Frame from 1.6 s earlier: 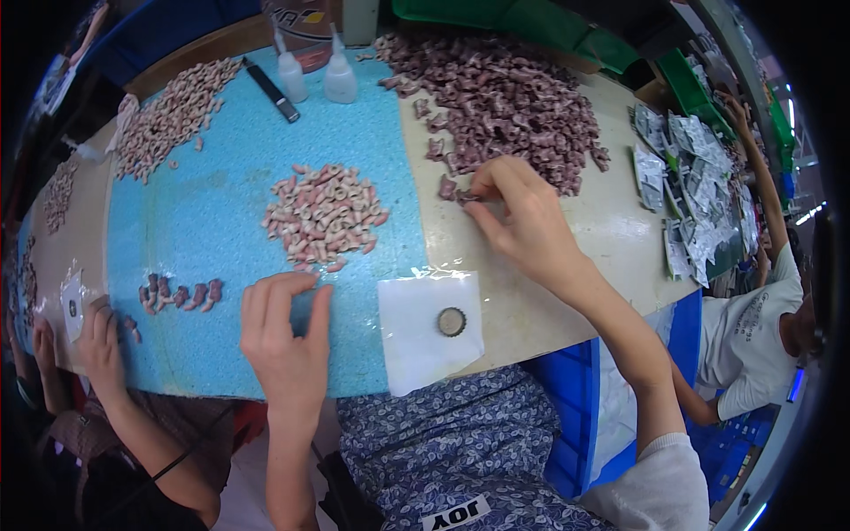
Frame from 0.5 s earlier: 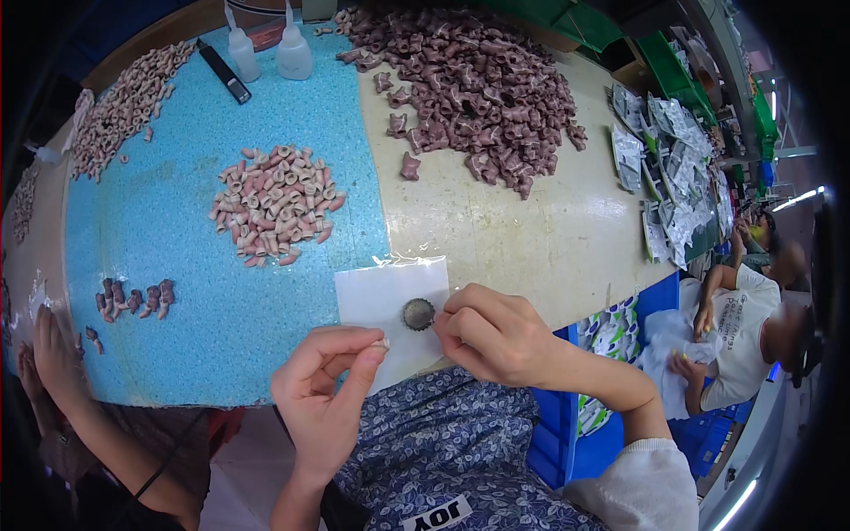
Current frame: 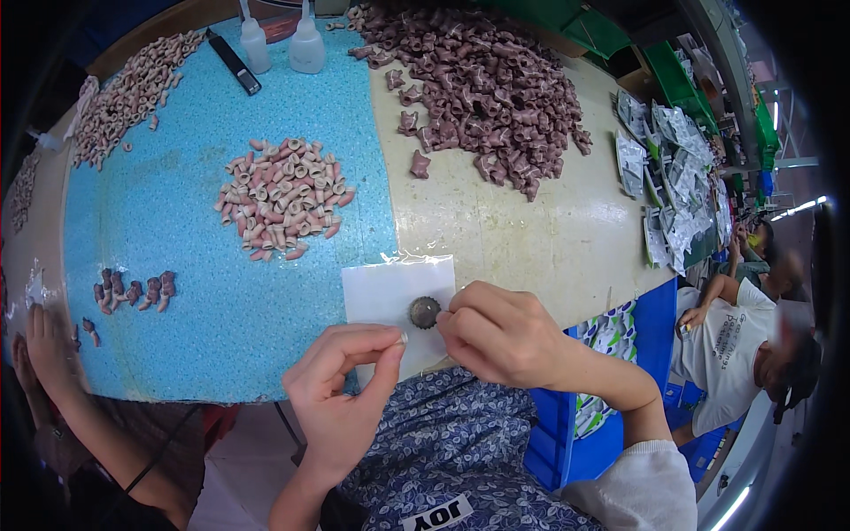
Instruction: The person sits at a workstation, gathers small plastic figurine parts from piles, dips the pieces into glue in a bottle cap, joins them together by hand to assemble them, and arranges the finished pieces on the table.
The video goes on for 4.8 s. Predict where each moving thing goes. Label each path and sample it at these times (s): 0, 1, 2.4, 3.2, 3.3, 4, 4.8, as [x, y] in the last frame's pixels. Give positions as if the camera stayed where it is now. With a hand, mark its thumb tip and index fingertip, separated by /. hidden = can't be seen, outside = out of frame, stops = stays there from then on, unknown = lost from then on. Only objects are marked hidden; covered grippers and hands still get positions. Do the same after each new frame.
purple figurine torso: [440, 319] [434, 353] [175, 286] stops
pink figurine limb: [401, 339] [425, 358] [166, 305] stops
purple figurine torso: [420, 165] [420, 165] [447, 318] hidden hidden [449, 340] [437, 357]
pink figurine limb: hidden hidden [336, 282] [400, 331] [401, 333] [433, 345] [430, 360]
left hand: [393, 350]/[391, 335] [415, 358]/[410, 347] [324, 297]/[322, 286] [389, 348]/[389, 336] [390, 348]/[390, 336] [423, 355]/[418, 345] [422, 363]/[413, 365]
right hand: [454, 335]/[459, 329] [445, 353]/[461, 353] [455, 324]/[457, 310] [448, 343]/[449, 329] [449, 343]/[451, 329] [460, 344]/[473, 335] [432, 354]/[443, 352]

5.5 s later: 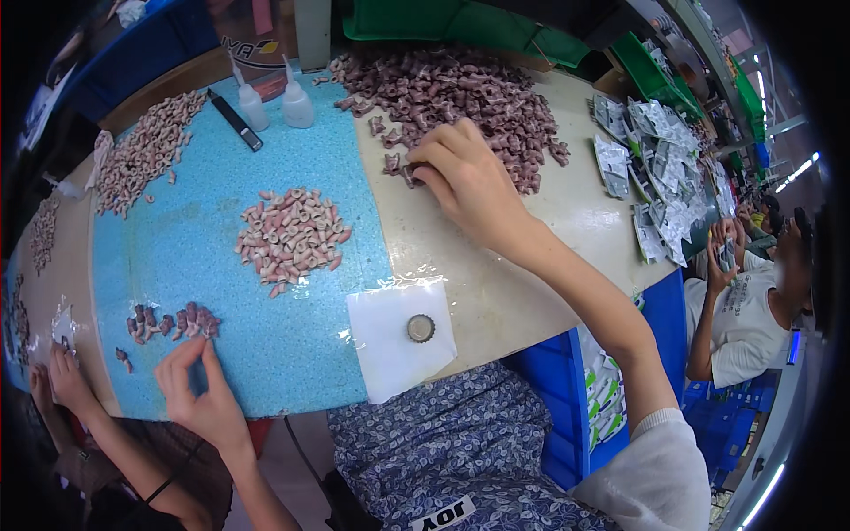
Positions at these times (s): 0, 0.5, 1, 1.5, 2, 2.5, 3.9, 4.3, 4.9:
purple figurine torso: [410, 173] [418, 206] [438, 330] [430, 332] [437, 334] [436, 355] [216, 324] stops
pink figurine limb: hidden hidden hidden hidden [403, 342] [423, 359] [206, 337] stops
purple figurine torso: hidden hidden hidden hidden hidden hidden [463, 242] [443, 321] [431, 330]
pink figurine limb: hidden hidden hidden hidden hidden hidden hidden [362, 317] [400, 359]
left hand: [203, 352]/[196, 342] [342, 283]/[341, 268] [346, 293]/[354, 271] [350, 304]/[355, 286] [399, 357]/[396, 340] [417, 367]/[407, 358] [330, 294]/[337, 274] [353, 330]/[348, 318] [392, 369]/[389, 357]
right hand: [423, 174]/[422, 162] [431, 211]/[431, 196] [452, 341]/[458, 334] [447, 340]/[443, 335] [451, 341]/[460, 331] [444, 360]/[459, 350] [463, 251]/[461, 232] [456, 325]/[459, 311] [449, 353]/[441, 339]

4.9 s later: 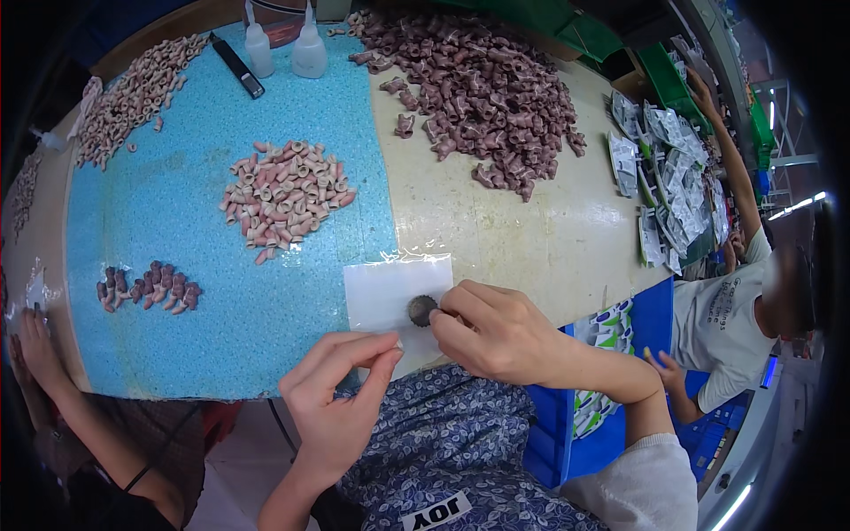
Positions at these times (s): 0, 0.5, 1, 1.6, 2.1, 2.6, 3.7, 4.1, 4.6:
purple figurine torso: [433, 313] [454, 326] [442, 347] [238, 300] [188, 284] [188, 284] [188, 284] [188, 284] hidden
pink figurine limb: [398, 344] [425, 337] [432, 352] [235, 319] [180, 298] [180, 298] [180, 298] [180, 298] hidden
purple figurine torso: hidden hidden hidden hidden [449, 186] [439, 311] [440, 338] [422, 352] [190, 284]
pink figurine limb: hidden hidden hidden hidden [275, 254] [344, 333] [427, 345] [414, 359] [179, 299]
left hand: [388, 355]/[386, 341] [421, 348]/[414, 333] [427, 358]/[421, 359] [234, 331]/[225, 329] [269, 270]/[260, 258] [335, 344]/[331, 326] [419, 354]/[411, 341] [410, 363]/[401, 366] [181, 310]/[175, 308]
right hand: [450, 341]/[445, 325] [463, 326]/[475, 320] [458, 349]/[469, 349] [446, 199]/[437, 177] [465, 201]/[457, 185] [450, 317]/[453, 311] [450, 343]/[465, 334] [435, 356]/[444, 354] [442, 145]/[455, 131]

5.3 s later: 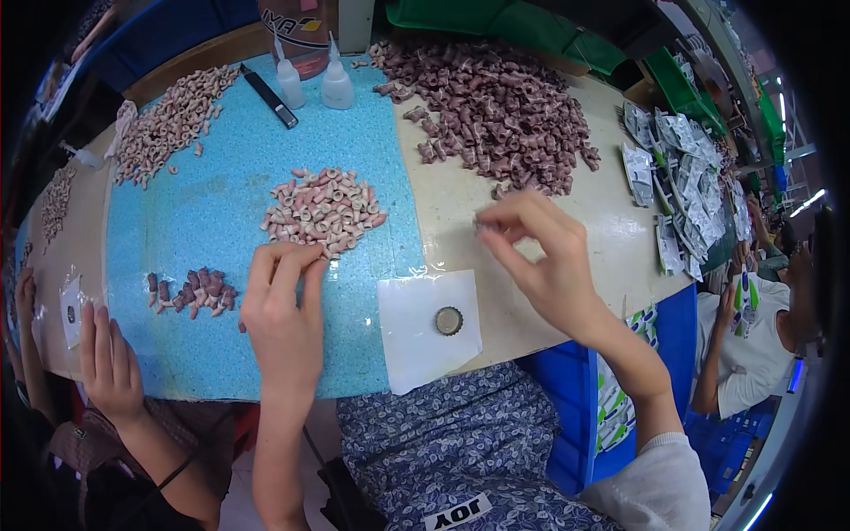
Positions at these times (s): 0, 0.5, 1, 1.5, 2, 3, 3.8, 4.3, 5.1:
purple figurine torso: [479, 224] [467, 326] [457, 321] [468, 324] [466, 342] [438, 369] hidden hidden hidden
pink figurine limb: [324, 254] [355, 319] [426, 348] [437, 342] [448, 348] [429, 373] hidden hidden hidden
purple figurine torso: hidden hidden hidden hidden hidden hidden [494, 192] [423, 160] [461, 324]
left hand: [315, 265]/[312, 251] [347, 322]/[341, 307] [419, 357]/[420, 343] [425, 354]/[425, 344] [441, 358]/[433, 343] [423, 372]/[419, 371] [224, 298]/[210, 285] [373, 248]/[370, 227] [367, 304]/[362, 291]
right hand: [485, 238]/[488, 221] [478, 335]/[477, 316] [473, 342]/[466, 325] [481, 329]/[482, 322] [477, 345]/[486, 331] [430, 360]/[447, 352] [496, 188]/[508, 185] [430, 170]/[442, 156] [476, 335]/[479, 324]

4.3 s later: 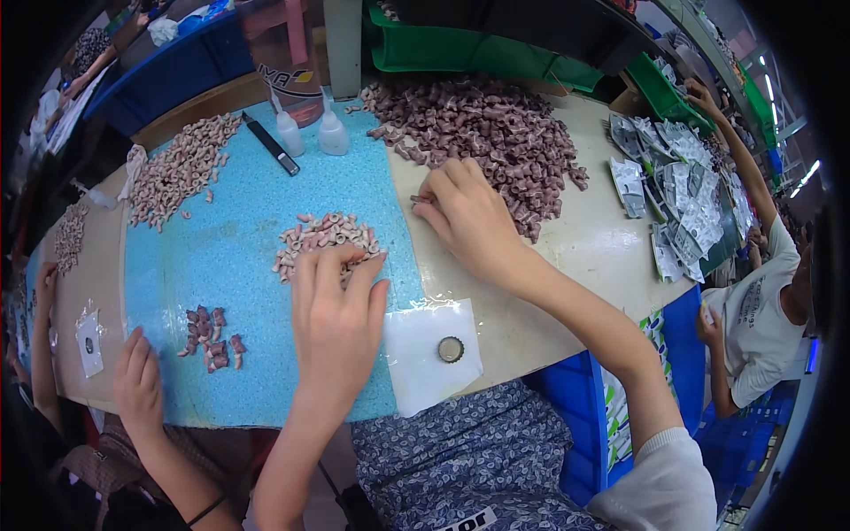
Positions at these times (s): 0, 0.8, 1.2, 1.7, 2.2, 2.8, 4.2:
purple figurine torso: [418, 199] [464, 351] [462, 352] [466, 357] [460, 380] [429, 386] [239, 329]
pink figurine limb: hidden [381, 333] [410, 384] [428, 376] [448, 385] [421, 389] hidden
left hand: [376, 288]/[372, 269] [373, 341]/[367, 330] [404, 389]/[403, 381] [421, 384]/[419, 370] [440, 392]/[431, 382] [415, 390]/[409, 390] [311, 312]/[312, 300]
right hand: [425, 209]/[435, 196] [477, 362]/[479, 352] [473, 363]/[473, 356] [475, 362]/[480, 350] [469, 382]/[478, 373] [448, 390]/[453, 377] [486, 315]/[486, 304]

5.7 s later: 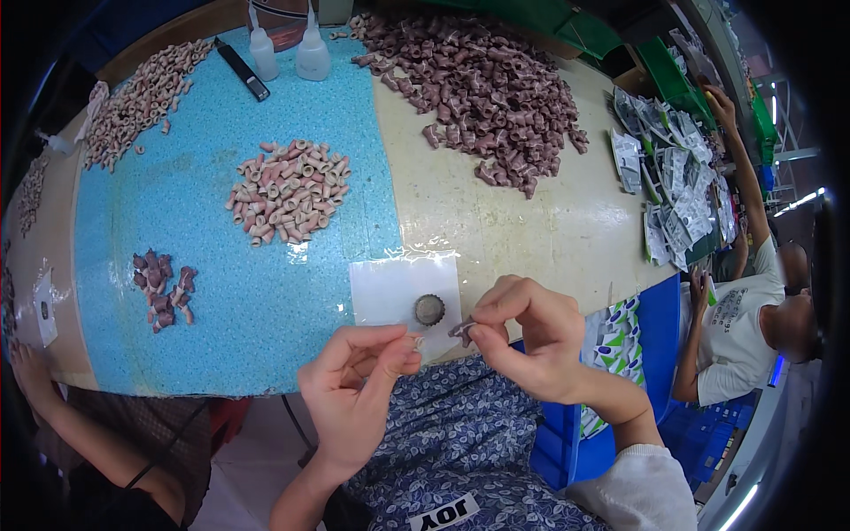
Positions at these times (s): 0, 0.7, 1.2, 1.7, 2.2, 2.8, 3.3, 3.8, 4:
purple figurine torso: [462, 329] [434, 356] [440, 356] [430, 373] [197, 286] hidden hidden hidden hidden
pink figurine limb: [416, 341] [423, 355] [421, 361] [421, 381] [189, 303] hidden hidden hidden hidden
purple figurine torso: hidden hidden hidden hidden hidden [487, 209] [482, 303] [443, 313] [440, 309]
left hand: [402, 343]/[400, 329] [410, 360]/[405, 352] [412, 361]/[402, 347] [426, 389]/[412, 387] [195, 311]/[194, 334] [261, 252]/[249, 249] [261, 244]/[249, 243] [261, 265]/[248, 253] [263, 270]/[250, 259]
right hand: [467, 331]/[477, 323] [437, 358]/[454, 359] [430, 362]/[450, 352] [428, 384]/[431, 374] [485, 178]/[481, 167] [481, 223]/[489, 205] [485, 313]/[487, 294] [452, 331]/[458, 323] [449, 327]/[452, 320]

